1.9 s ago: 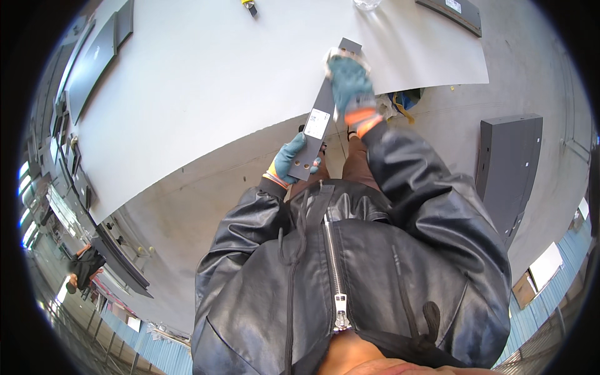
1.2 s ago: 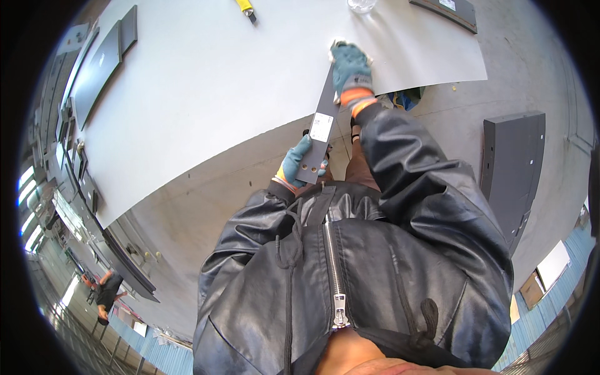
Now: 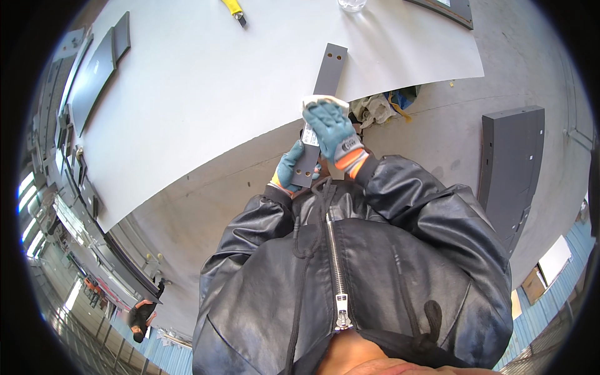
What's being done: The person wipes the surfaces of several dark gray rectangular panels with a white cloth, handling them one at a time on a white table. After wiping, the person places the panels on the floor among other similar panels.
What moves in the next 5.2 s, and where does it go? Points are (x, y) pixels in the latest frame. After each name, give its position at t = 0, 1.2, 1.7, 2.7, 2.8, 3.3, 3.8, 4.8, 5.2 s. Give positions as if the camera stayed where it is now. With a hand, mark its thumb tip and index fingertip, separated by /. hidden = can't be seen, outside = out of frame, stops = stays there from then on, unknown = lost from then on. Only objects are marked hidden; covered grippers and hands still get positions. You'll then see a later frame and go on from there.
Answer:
long narrow dark gray panel: (317, 112) (282, 118) (305, 107) (309, 107) (310, 104) (308, 109) (308, 128) stops
white cloth: (325, 104) (332, 99) (305, 101) (321, 73) (339, 53) (318, 71) (287, 143) (320, 60) (315, 83)
left hand: (297, 144)/(314, 146) (265, 127)/(265, 104) (302, 136)/(285, 126) (309, 132)/(287, 121) (310, 132)/(288, 120) (309, 135)/(287, 126) (285, 135)/(308, 134) (295, 130)/(317, 134) (296, 133)/(316, 136)
right hand: (320, 129)/(306, 109) (311, 105)/(304, 83) (297, 119)/(284, 107) (321, 73)/(313, 62) (338, 52)/(332, 42) (323, 68)/(315, 60) (304, 139)/(287, 131) (322, 67)/(315, 53) (315, 97)/(304, 83)

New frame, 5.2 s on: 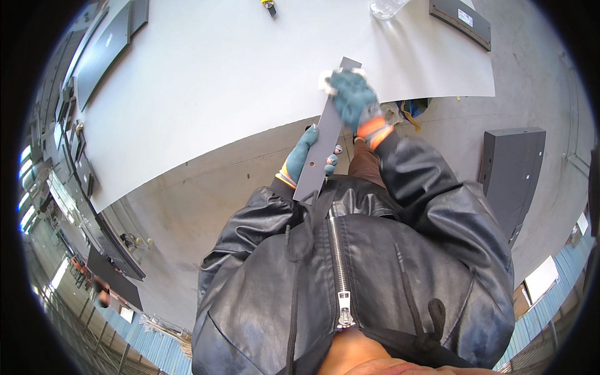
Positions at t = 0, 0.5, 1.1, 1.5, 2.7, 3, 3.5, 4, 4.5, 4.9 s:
white cloth: (338, 82) (342, 84) (365, 83) (364, 81) (359, 85) (348, 80) (338, 77) (341, 80) (339, 90) (338, 84)
left hand: (314, 128)/(333, 134) (317, 129)/(334, 134) (307, 131)/(327, 136) (304, 131)/(319, 136) (303, 129)/(315, 138) (303, 130)/(317, 137) (305, 137)/(320, 139) (308, 135)/(325, 142) stops
right hand: (337, 95)/(328, 80) (337, 96)/(331, 82) (344, 58)/(349, 48) (345, 60)/(352, 54) (341, 60)/(347, 56) (343, 72)/(342, 58) (338, 83)/(334, 71) (336, 88)/(332, 80) (334, 99)/(329, 89) (337, 86)/(332, 81)

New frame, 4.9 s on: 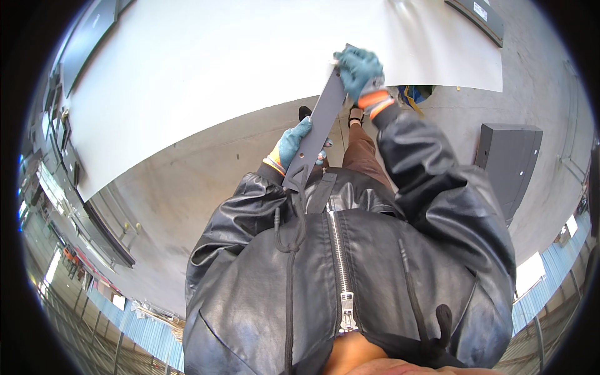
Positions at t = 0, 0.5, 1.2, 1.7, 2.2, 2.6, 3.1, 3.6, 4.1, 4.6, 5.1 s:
long narrow dark gray panel: (324, 113) (310, 115) (242, 101) (334, 85) (376, 79) (384, 88) (447, 90) (478, 137) hidden hidden hidden
white cloth: (344, 63) (397, 70) (382, 41) (462, 65) (448, 51) (448, 51) (448, 51) (448, 51) hidden hidden hidden
short wide dark gray panel with groove and label: (476, 14) (476, 14) (476, 14) (476, 14) (476, 14) (472, 14) (510, 119) (517, 166) (539, 151) (552, 142) (578, 138)
left hand: (308, 118)/(325, 126) (289, 122)/(311, 125) (226, 117)/(260, 118) (306, 94)/(327, 104) (353, 85)/(373, 100) (362, 91)/(380, 108) (436, 88)/(437, 107) (474, 136)/(472, 128) (494, 55)/(485, 50) (532, 46)/(527, 42) (547, 55)/(545, 52)
right hand: (341, 66)/(336, 59) (408, 36)/(404, 24) (388, 38)/(402, 22) (461, 57)/(471, 47) (476, 22)/(491, 30) (482, 31)/(479, 33) (501, 149)/(498, 141) (505, 185)/(503, 182) (530, 167)/(526, 164) (545, 155)/(542, 153) (569, 141)/(566, 141)

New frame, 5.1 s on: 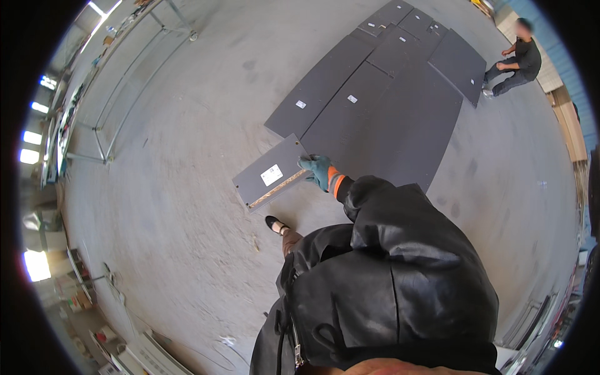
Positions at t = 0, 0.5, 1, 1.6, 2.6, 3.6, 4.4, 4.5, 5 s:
long narrow dark gray panel: hidden (153, 151) (181, 61) (243, 2) outside (347, 22) (344, 26) stops
short wide dark gray panel with groove and label: (272, 172) (219, 105) (211, 38) (256, 2) (326, 3) (356, 37) stops
left hand: (268, 304)/(270, 307) (159, 156)/(162, 156) (183, 62)/(188, 64) (242, 4)/(243, 9) outside (348, 23)/(348, 26) (347, 26)/(347, 29) stops
right hand: (300, 161)/(299, 158) (255, 109)/(256, 110) (239, 46)/(241, 50) (272, 15)/(272, 20) (336, 14)/(342, 18) (367, 44)/(372, 46) stops

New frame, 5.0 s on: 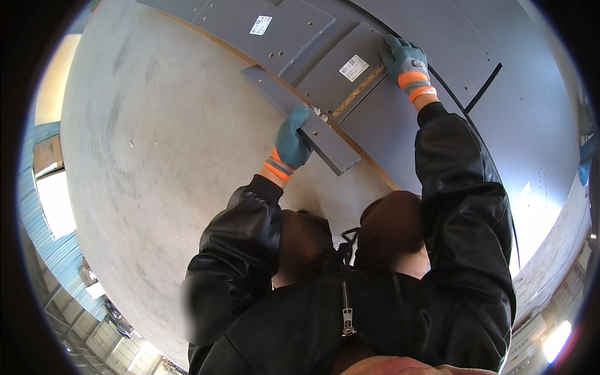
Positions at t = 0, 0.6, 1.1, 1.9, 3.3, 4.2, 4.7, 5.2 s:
long narrow dark gray panel: (298, 115) (309, 118) (312, 120) (310, 115) (307, 112) (287, 91) (331, 25) (335, 1)
left hand: (301, 110)/(315, 112) (306, 109)/(320, 113) (315, 114)/(323, 115) (313, 112)/(320, 112) (315, 106)/(319, 104) (323, 93)/(321, 93) (364, 95)/(338, 71) (367, 104)/(352, 77)
right hand: (385, 52)/(388, 40) (385, 49)/(389, 38) (386, 55)/(390, 44) (384, 55)/(389, 41) (386, 54)/(390, 40) (338, 139)/(337, 98) (360, 71)/(366, 41) (348, 25)/(355, 3)

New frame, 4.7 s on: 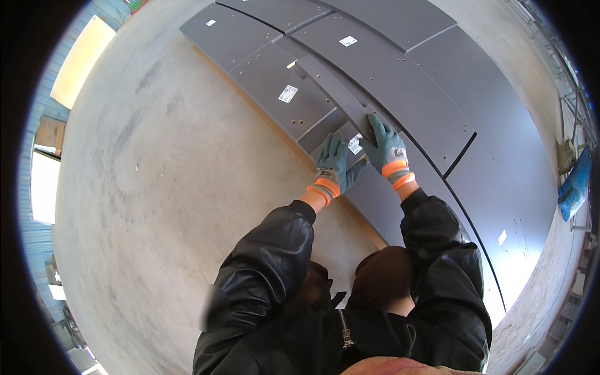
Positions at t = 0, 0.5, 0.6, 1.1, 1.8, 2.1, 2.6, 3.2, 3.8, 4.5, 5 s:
long narrow dark gray panel: (345, 100) (346, 83) (343, 80) (340, 80) (339, 80) (342, 81) (340, 78) (334, 74) (328, 69) (332, 78) (322, 60)
left hand: (362, 162)/(344, 140) (363, 173)/(353, 148) (362, 173)/(353, 148) (363, 175)/(354, 148) (363, 174)/(354, 148) (362, 175)/(352, 149) (362, 174)/(354, 149) (364, 176)/(356, 149) (363, 176)/(356, 151) stops
right hand: (361, 140)/(368, 116) (354, 106)/(361, 88) (351, 103)/(358, 86) (350, 96)/(355, 84) (355, 104)/(358, 95) (356, 108)/(360, 100) (352, 104)/(354, 99) (350, 95)/(349, 91) (342, 93)/(341, 85) (341, 89)/(341, 80) (453, 109)/(464, 107)

